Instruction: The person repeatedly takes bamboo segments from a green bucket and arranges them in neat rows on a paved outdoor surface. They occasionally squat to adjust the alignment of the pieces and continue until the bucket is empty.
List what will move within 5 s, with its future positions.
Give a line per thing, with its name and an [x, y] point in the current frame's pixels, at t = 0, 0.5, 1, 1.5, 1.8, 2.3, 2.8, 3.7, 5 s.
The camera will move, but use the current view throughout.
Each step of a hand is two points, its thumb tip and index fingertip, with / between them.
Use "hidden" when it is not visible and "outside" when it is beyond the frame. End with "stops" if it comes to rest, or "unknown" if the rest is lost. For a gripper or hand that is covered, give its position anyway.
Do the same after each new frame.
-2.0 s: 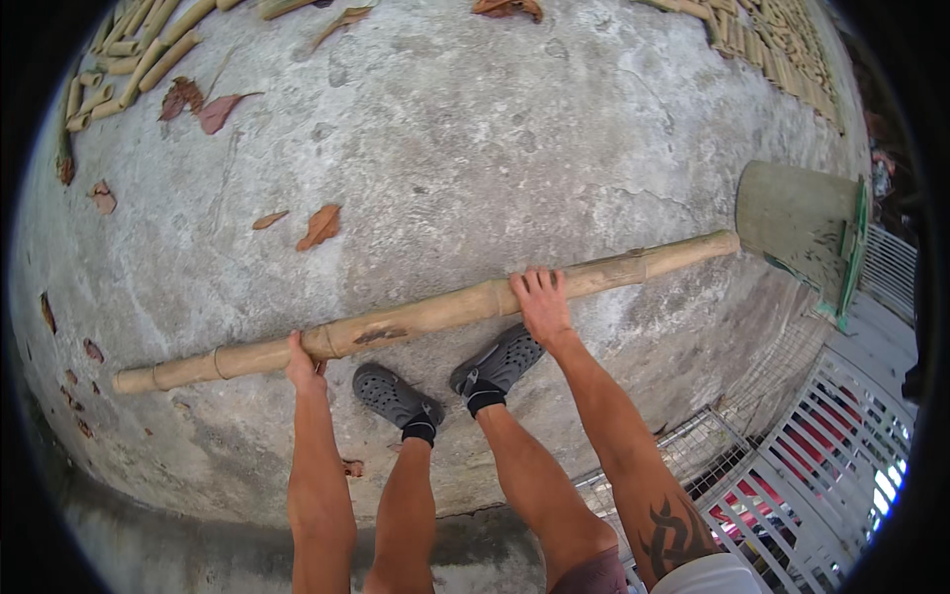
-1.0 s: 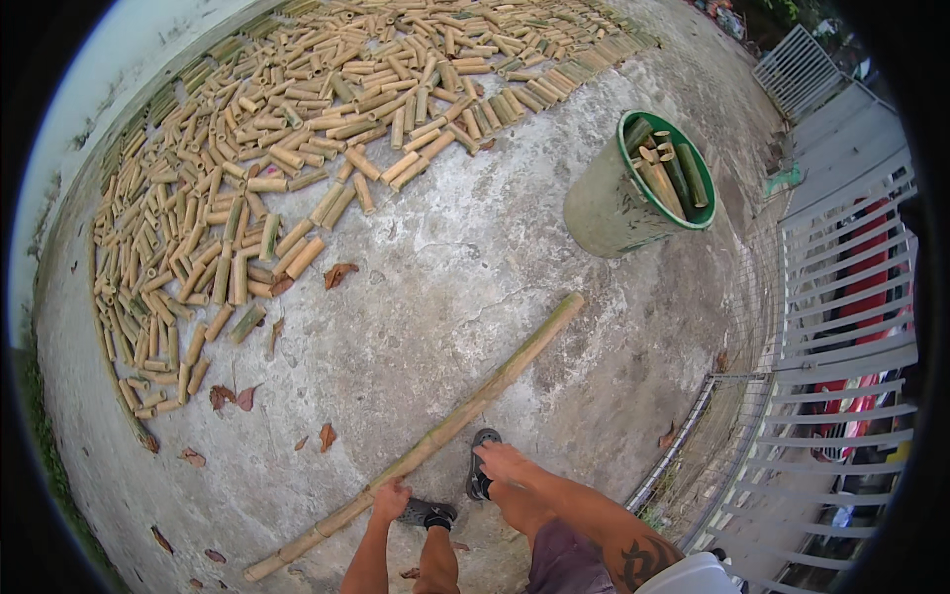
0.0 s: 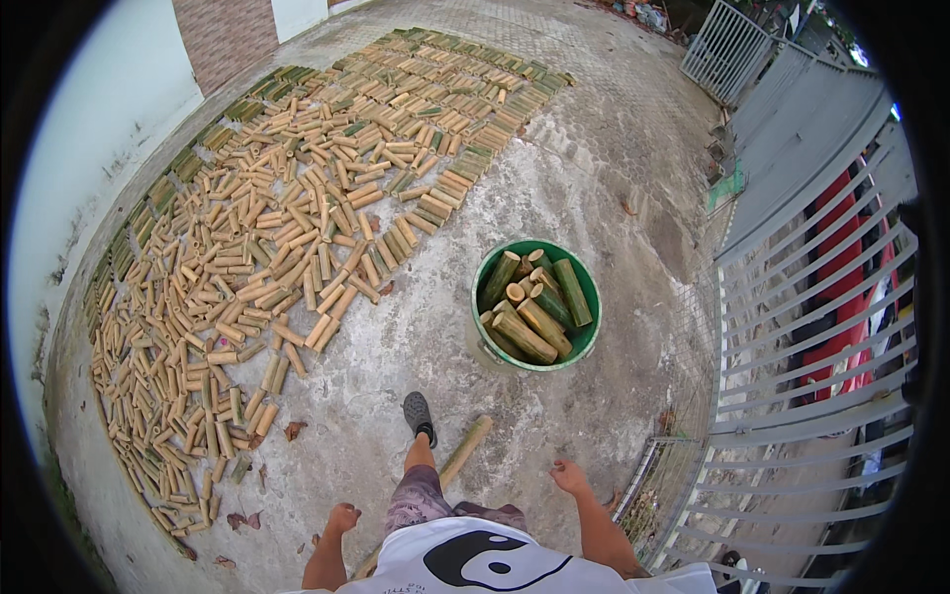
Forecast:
bunch of three yellowish bamboo segments: [517, 336] [517, 336] [517, 337] [524, 342] [527, 338] [528, 335] [529, 337] [434, 341] [403, 586]
bunch of green and brown bamboo segments: hidden hidden hidden hidden [542, 281] [546, 284] [545, 286] [570, 289] [233, 345]
left hand: [362, 517]/[361, 508] [489, 311]/[487, 305] [503, 326]/[505, 309] [503, 338]/[509, 330] [504, 339]/[512, 328] [508, 334]/[517, 324] [513, 340]/[521, 332] [435, 377]/[431, 356] outside
right hand: [550, 472]/[557, 465] [594, 418]/[600, 414] [530, 325]/[522, 320] [521, 294]/[516, 289] [533, 282]/[528, 278] [540, 287]/[531, 287] [534, 288]/[527, 288] [558, 288]/[557, 289] [220, 321]/[219, 320]

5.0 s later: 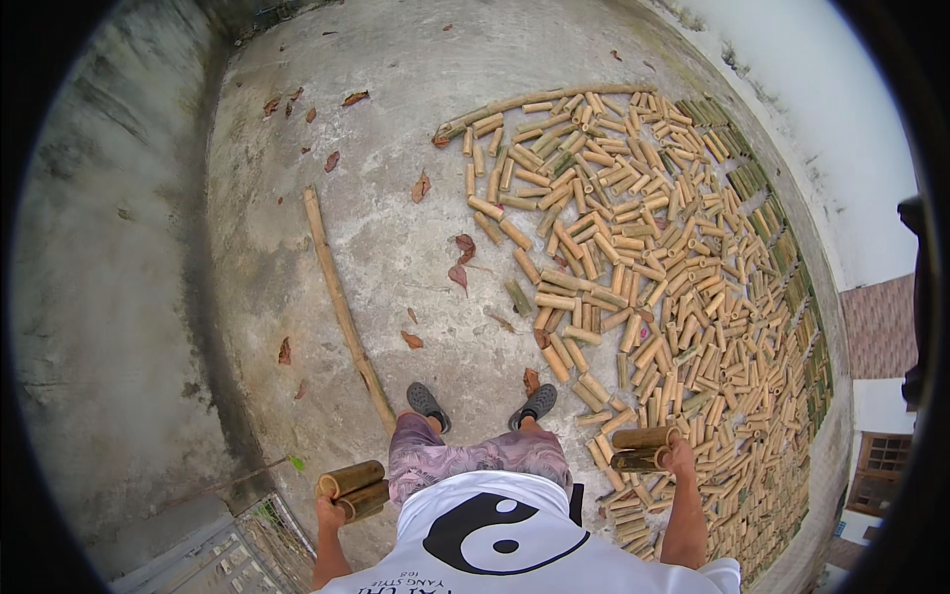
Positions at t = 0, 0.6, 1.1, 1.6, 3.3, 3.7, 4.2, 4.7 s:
bunch of three yellowish bamboo segments: [356, 489] [312, 423] [317, 382] [333, 372] [279, 269] [257, 201] [262, 214] [335, 268]
bunch of green and brown bamboo segments: [643, 448] [558, 390] [585, 300] [541, 246] [496, 168] [469, 178] [447, 110] [487, 118]
left hand: [338, 502]/[340, 490] [298, 437]/[298, 427] [308, 398]/[304, 389] [328, 385]/[329, 376] [267, 280]/[270, 274] [244, 213]/[246, 207] [256, 227]/[251, 223] [323, 277]/[321, 276]
right hand: [669, 453]/[670, 444] [597, 392]/[600, 384] [611, 300]/[610, 293] [571, 248]/[568, 240] [520, 161]/[518, 158] [492, 172]/[493, 169] [465, 98]/[461, 98] [501, 104]/[499, 105]

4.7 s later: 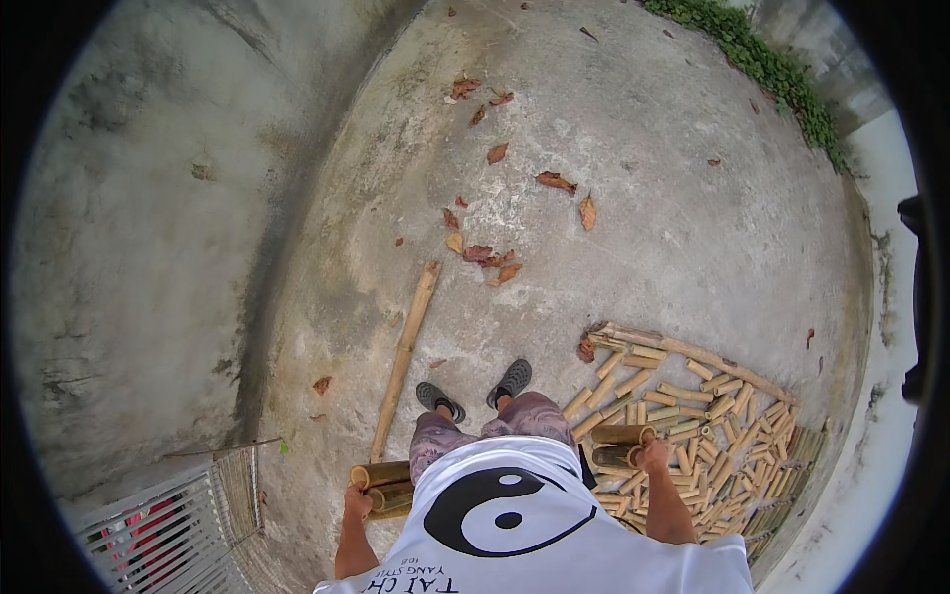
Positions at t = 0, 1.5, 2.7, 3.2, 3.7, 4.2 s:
bunch of three yellowish bamboo segments: [383, 489] [390, 296] [373, 377] [445, 306] [453, 302] [452, 299]
bunch of green and brown bamboo segments: [620, 445] [511, 486] [560, 397] [498, 320] [492, 310] [498, 311]
left hand: [369, 496]/[369, 483] [364, 288]/[378, 279] [357, 387]/[354, 376] [429, 324]/[425, 318] [444, 332]/[444, 327] [450, 310]/[435, 300]
right hand: [643, 451]/[644, 441] [509, 499]/[517, 494] [570, 428]/[577, 420] [501, 348]/[510, 342] [485, 337]/[486, 334] [493, 323]/[509, 315]

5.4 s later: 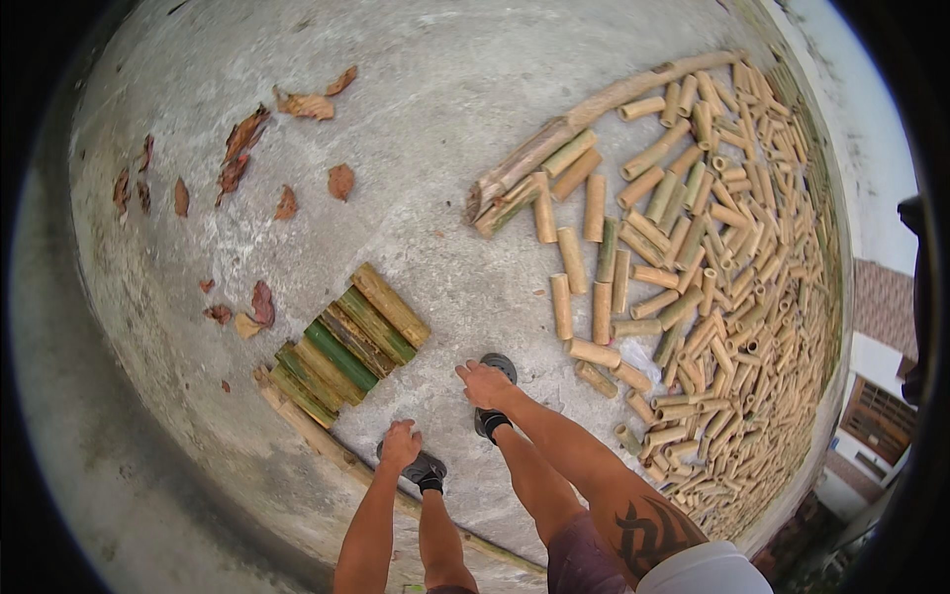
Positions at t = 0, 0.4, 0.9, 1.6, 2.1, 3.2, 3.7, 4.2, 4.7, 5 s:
green bucket: hidden outside outside outside outside outside [648, 584] [644, 558] stops
pair of olive bamboo segments: hidden hidden hidden hidden hidden hidden [659, 567] [659, 567] [636, 533] [633, 530]
pair of green bamboo segments: hidden hidden hidden hidden hidden outside outside outside [677, 556] [672, 541]
left hand: [418, 433]/[411, 421] [396, 418]/[393, 398] [382, 467]/[377, 444] [648, 557]/[648, 545] [682, 546]/[682, 541] [661, 591]/[658, 588] [676, 564]/[665, 561] [655, 539]/[641, 535] [648, 568]/[656, 560] [647, 562]/[648, 557]
right hand: [471, 390]/[461, 369] [577, 512]/[581, 498] outside outside outside outside outside [664, 572]/[653, 575] [673, 574]/[681, 566] [664, 555]/[680, 545]

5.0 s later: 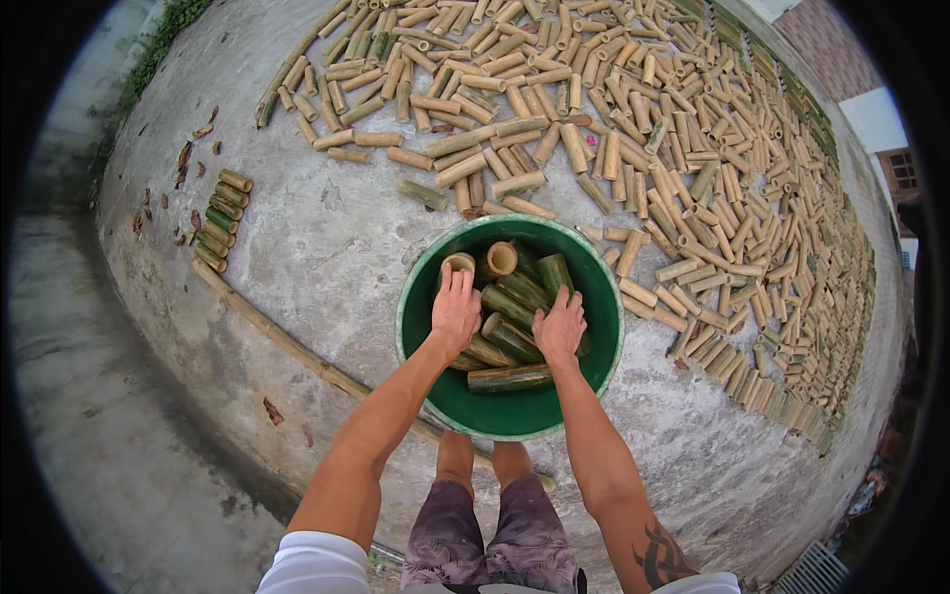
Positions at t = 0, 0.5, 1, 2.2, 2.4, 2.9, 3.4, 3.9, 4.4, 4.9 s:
pair of olive bamboo segments: [459, 282] [470, 278] [468, 287] [229, 347] [220, 336] [223, 208] [231, 163] [244, 163] stops
pair of green bamboo segments: [561, 297] [563, 306] [584, 343] [544, 400] [451, 313] [261, 130] [242, 130] [256, 143] stops
left hand: [470, 307]/[466, 296] [478, 310]/[473, 304] [469, 309]/[468, 302] [217, 345]/[215, 345] [204, 335]/[202, 334] [202, 213]/[203, 217] [228, 162]/[227, 166] [269, 175]/[265, 180] [244, 206]/[245, 210] [252, 266]/[253, 270]
right hand: [542, 316]/[566, 290] [556, 347]/[580, 332] [593, 379]/[617, 371] [547, 400]/[577, 391] [465, 312]/[510, 294] [265, 118]/[274, 114] [245, 124]/[252, 124] [275, 146]/[287, 146] [292, 153]/[304, 150] [281, 153]/[285, 141]

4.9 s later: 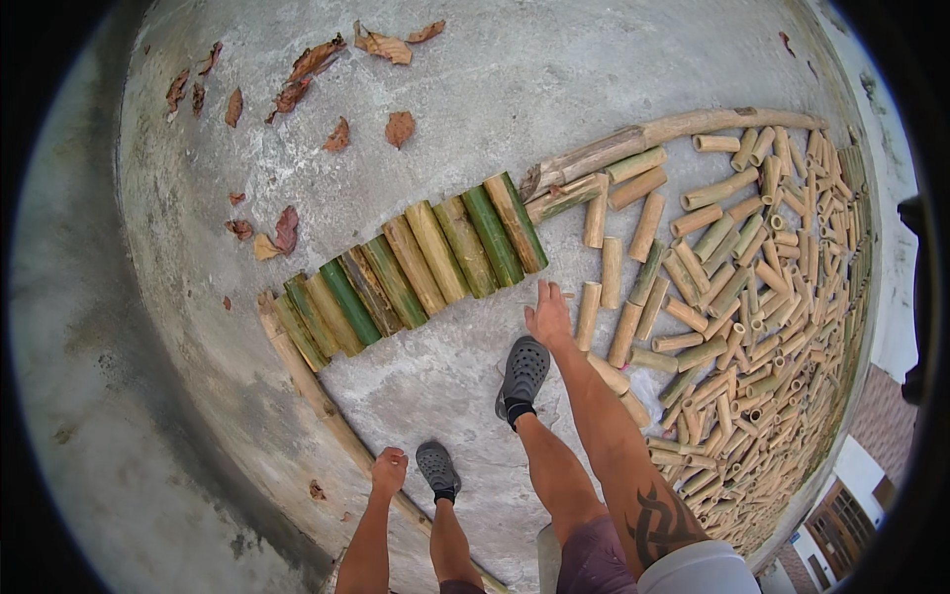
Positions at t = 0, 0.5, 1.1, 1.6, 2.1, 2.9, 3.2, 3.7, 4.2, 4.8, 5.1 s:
green bamboo segment with a tan stripe: [515, 223] [503, 270] [408, 406] [360, 410] stops
bunch of thick yellow-green bamboo segments: hidden hidden hidden hidden hidden [596, 585] [596, 585] [596, 586] outside outside outside
left hand: [407, 456]/[402, 453] [508, 435]/[507, 432] [412, 412]/[411, 405] [373, 420]/[358, 409] [395, 473]/[394, 455] outside/[614, 591] outside outside/[599, 570] outside outside outside
right hand: [529, 309]/[544, 284] [505, 316]/[521, 300] [422, 444]/[442, 419] [467, 458]/[478, 432] [448, 530]/[460, 509] outside outside outside outside [555, 574]/[558, 564] [553, 575]/[557, 566]

